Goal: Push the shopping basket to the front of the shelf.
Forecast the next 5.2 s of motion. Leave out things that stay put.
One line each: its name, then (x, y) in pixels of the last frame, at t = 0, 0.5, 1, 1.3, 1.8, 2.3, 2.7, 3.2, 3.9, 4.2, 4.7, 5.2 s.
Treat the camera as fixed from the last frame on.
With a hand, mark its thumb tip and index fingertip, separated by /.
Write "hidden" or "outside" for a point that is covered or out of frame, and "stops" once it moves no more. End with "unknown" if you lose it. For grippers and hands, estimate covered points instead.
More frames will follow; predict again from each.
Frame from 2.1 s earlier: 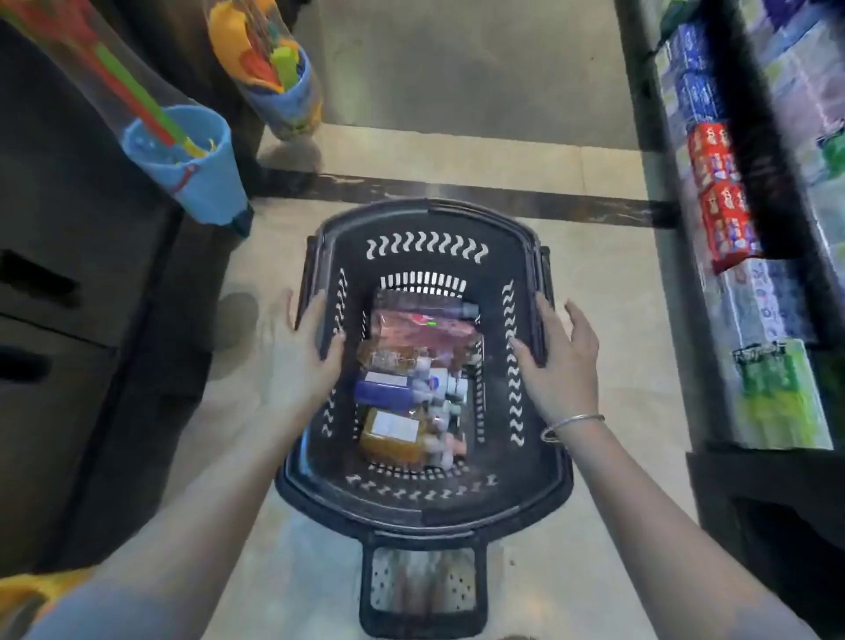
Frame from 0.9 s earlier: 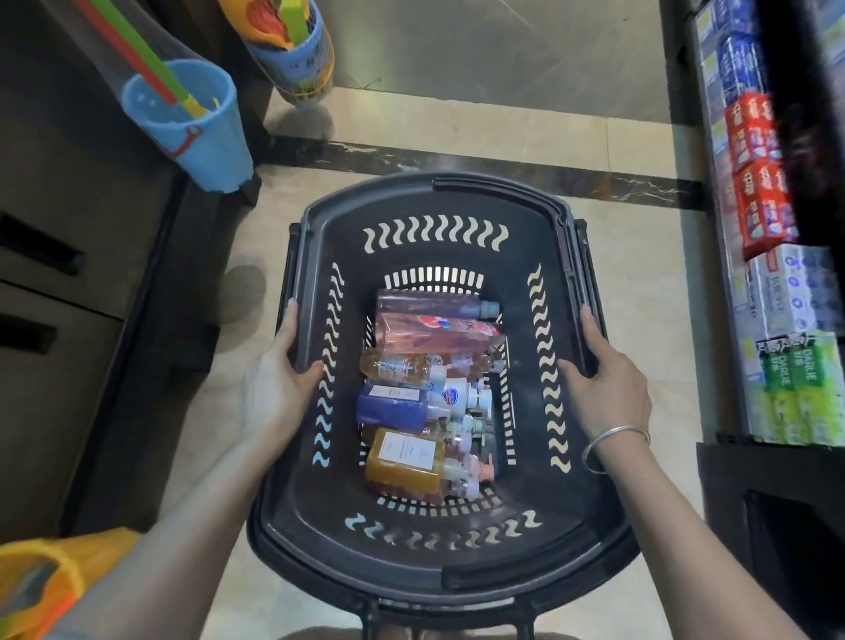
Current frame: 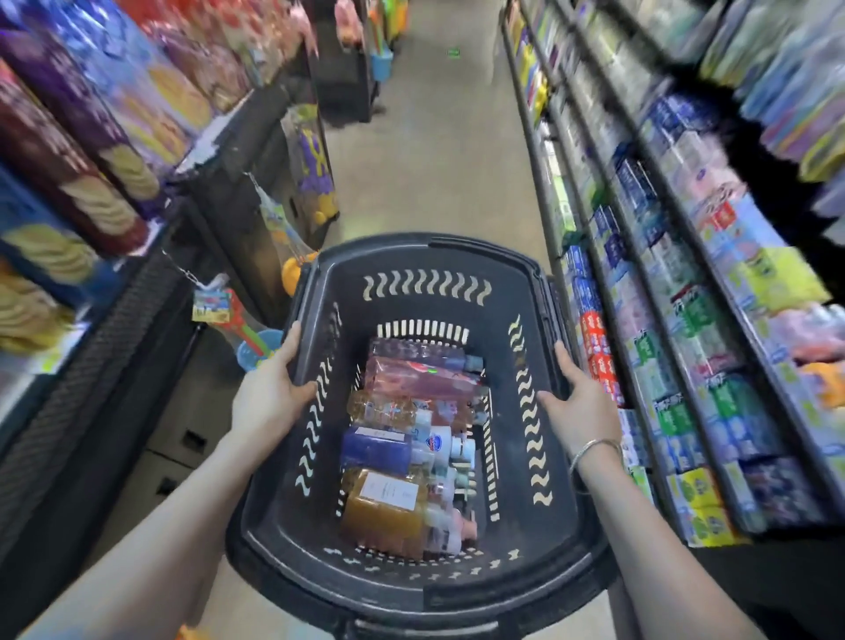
black plastic shopping basket: (422, 435) (432, 303) (457, 201) (457, 154) (455, 83) (460, 48) (453, 33) (449, 6) outside outside outside (437, 22)
square blue pump bottle with white label: (382, 449) (393, 330) (426, 235) (429, 186) (430, 112) (439, 77) (435, 60) (431, 30) (431, 9) (428, 2) (428, 7) (427, 41)
square amber pump bottle with white label: (388, 509) (397, 374) (434, 262) (436, 207) (435, 128) (445, 89) (439, 70) (435, 39) (435, 16) (431, 9) (431, 14) (429, 47)
purple LUX shower gel bottle: (420, 354) (429, 227) (455, 137) (454, 97) (452, 33) (457, 5) outside outside outside outside outside outside
pink LUX shower gel bottle: (421, 380) (432, 206) (467, 100) (463, 62) outside outside outside outside outside outside outside outside
left hand: (316, 381)/(295, 317) (343, 252)/(328, 197) (389, 165)/(374, 124) (397, 123)/(384, 89) (406, 54)/(396, 26) (418, 24)/(409, 1) (417, 10)/outside outside outside outside outside (415, 15)/(412, 3)
right hand: (541, 391)/(558, 339) (530, 266)/(547, 225) (532, 167)/(540, 137) (520, 122)/(528, 95) (505, 61)/(514, 38) (502, 28)/(508, 10) (491, 15)/outside outside outside outside outside (462, 16)/(464, 4)

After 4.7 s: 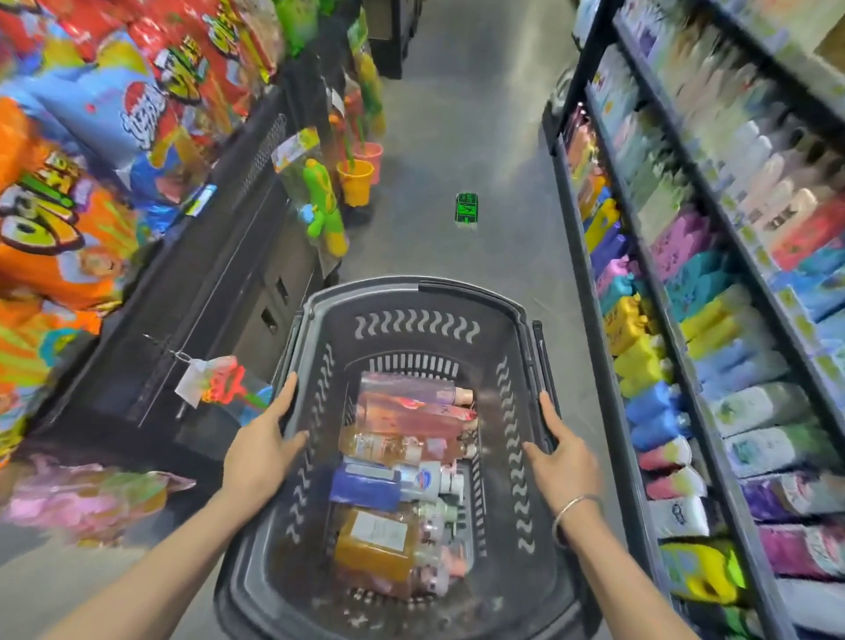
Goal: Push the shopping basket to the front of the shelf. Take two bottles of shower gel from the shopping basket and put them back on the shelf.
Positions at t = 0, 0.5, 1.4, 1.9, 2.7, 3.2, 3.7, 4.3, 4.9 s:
black plastic shopping basket: (412, 468) (414, 439) (422, 446) (421, 437) stops
square blue pump bottle with white label: (371, 486) (385, 442) (400, 446) (400, 448) (400, 448) (400, 448) (400, 448) (400, 448) (407, 455)
square amber pump bottle with white label: (378, 545) (388, 484) (403, 476) stops
pink LUX shower gel bottle: (413, 414) (413, 365) (421, 392) (426, 383) stops
left hand: (308, 432)/(291, 368) (343, 404)/(334, 360) (372, 421)/(364, 391) (379, 419)/(364, 386) (416, 329)/(418, 297) (421, 326)/(434, 297) (426, 369)/(443, 345) (406, 424)/(421, 410) (394, 457)/(408, 446)
right hand: (530, 440)/(545, 387) (495, 413)/(506, 376) (479, 432)/(485, 403) (465, 424)/(484, 399) (472, 357)/(502, 346) (455, 378)/(494, 381) (456, 416)/(490, 428) (428, 441)/(441, 454) (410, 473)/(420, 495)

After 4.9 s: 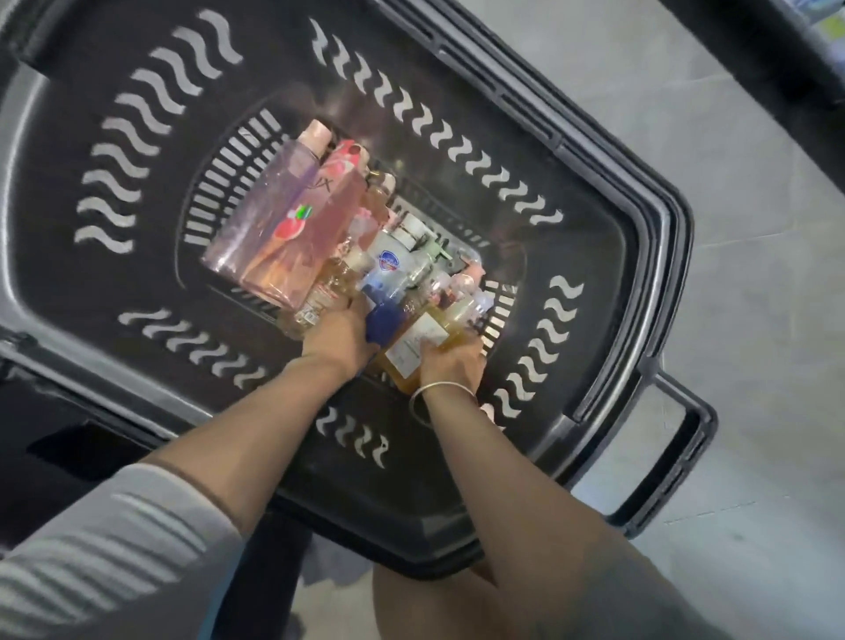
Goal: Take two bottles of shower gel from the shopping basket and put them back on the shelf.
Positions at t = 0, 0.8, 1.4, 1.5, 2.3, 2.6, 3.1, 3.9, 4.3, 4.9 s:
square blue pump bottle with white label: (383, 317) (386, 320) (383, 308) (381, 296) hidden hidden hidden hidden hidden hidden
square amber pump bottle with white label: (421, 347) (433, 339) (443, 327) (447, 317) hidden hidden hidden hidden hidden hidden
left hand: (373, 347)/(364, 301) (383, 352)/(364, 292) (394, 349)/(359, 281) (400, 336)/(353, 267) unknown
right hand: (427, 336)/(468, 333) (449, 337)/(472, 309) (405, 343)/(478, 310) (406, 333)/(481, 301) unknown

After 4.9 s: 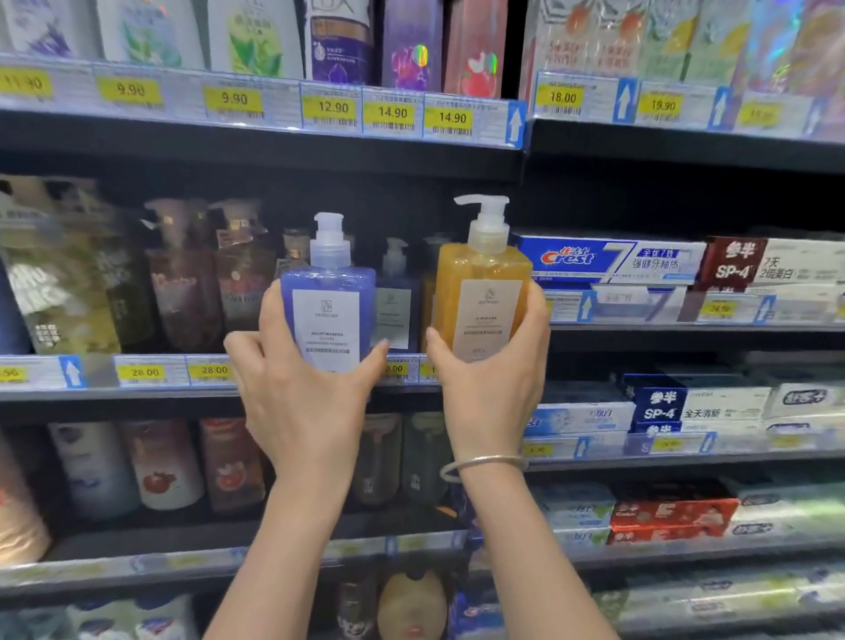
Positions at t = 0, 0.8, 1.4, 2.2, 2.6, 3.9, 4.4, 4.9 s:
square blue pump bottle with white label: (329, 321) (327, 307) (320, 321) (335, 335) (349, 313) (396, 306) (391, 318) (395, 325)
square amber pump bottle with white label: (481, 303) (455, 304) (448, 322) (455, 319) stops
left hand: (387, 347)/(280, 283) (381, 333)/(282, 274) (378, 342)/(279, 286) (391, 357)/(298, 301) (403, 334)/(308, 278) (425, 319)/(353, 282) (427, 323)/(364, 274) (400, 340)/(352, 267)
right hand: (426, 326)/(523, 278) (414, 320)/(489, 284) (416, 327)/(491, 285) (430, 338)/(477, 288) (475, 336)/(510, 286) (497, 347)/(522, 302) stops

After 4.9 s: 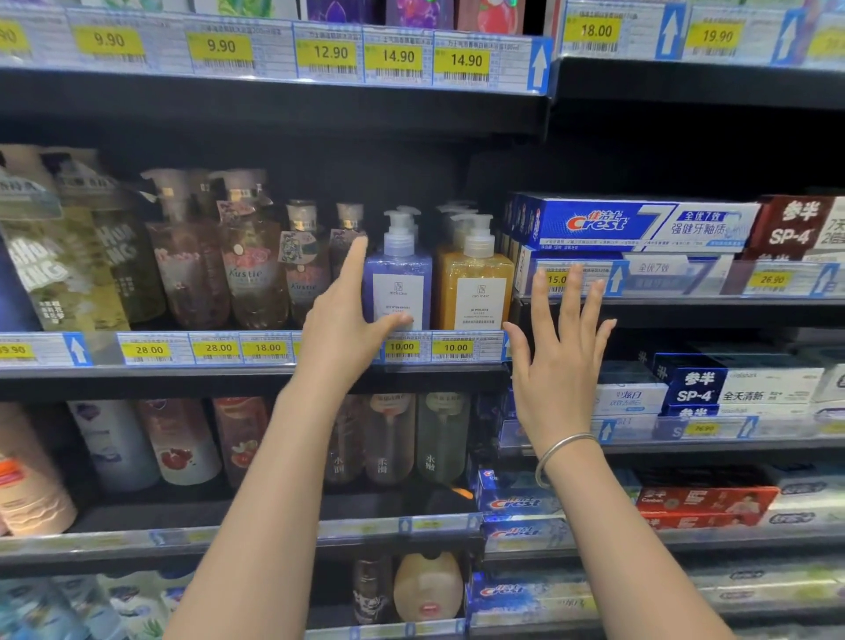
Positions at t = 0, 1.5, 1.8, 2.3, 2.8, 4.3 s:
left hand: (411, 315)/(358, 238) (35, 390)/outside unknown
right hand: (514, 321)/(545, 272) (207, 366)/(237, 298) outside unknown

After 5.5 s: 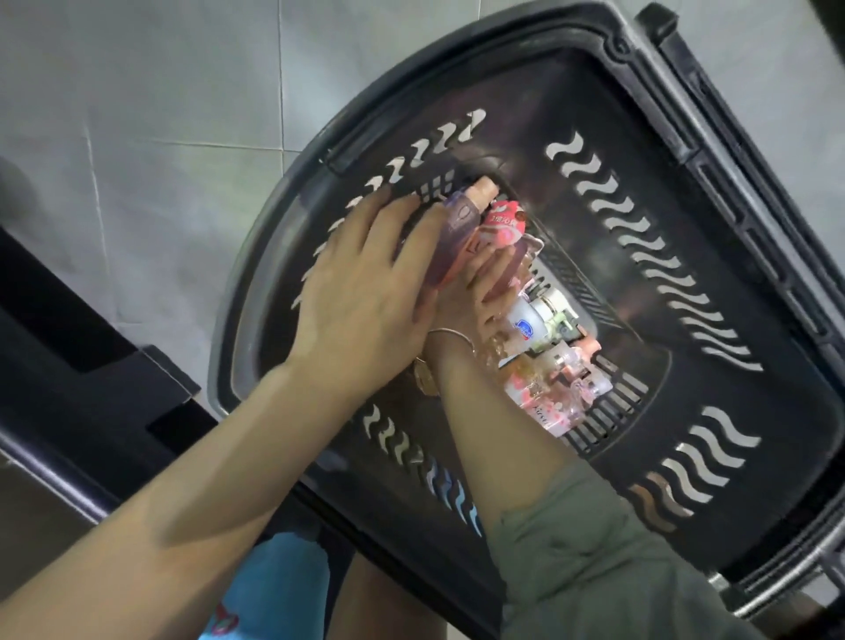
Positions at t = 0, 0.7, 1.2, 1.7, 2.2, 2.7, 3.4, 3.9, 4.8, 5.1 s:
purple LUX shower gel bottle: (448, 238) (455, 232) (434, 240) (434, 250) (450, 261) (454, 281) hidden hidden hidden hidden
pink LUX shower gel bottle: (483, 268) (494, 288) (533, 317) (525, 320) (532, 332) (606, 393) hidden hidden hidden hidden
left hand: (425, 279)/(423, 207) (455, 269)/(444, 214) (449, 276)/(425, 211) (443, 291)/(424, 224) (475, 311)/(442, 230) (529, 352)/(438, 251) unknown
right hand: (446, 273)/(492, 246) (434, 313)/(527, 235) (476, 352)/(573, 278) (465, 350)/(567, 282) (472, 370)/(575, 294) (516, 464)/(702, 355) unknown

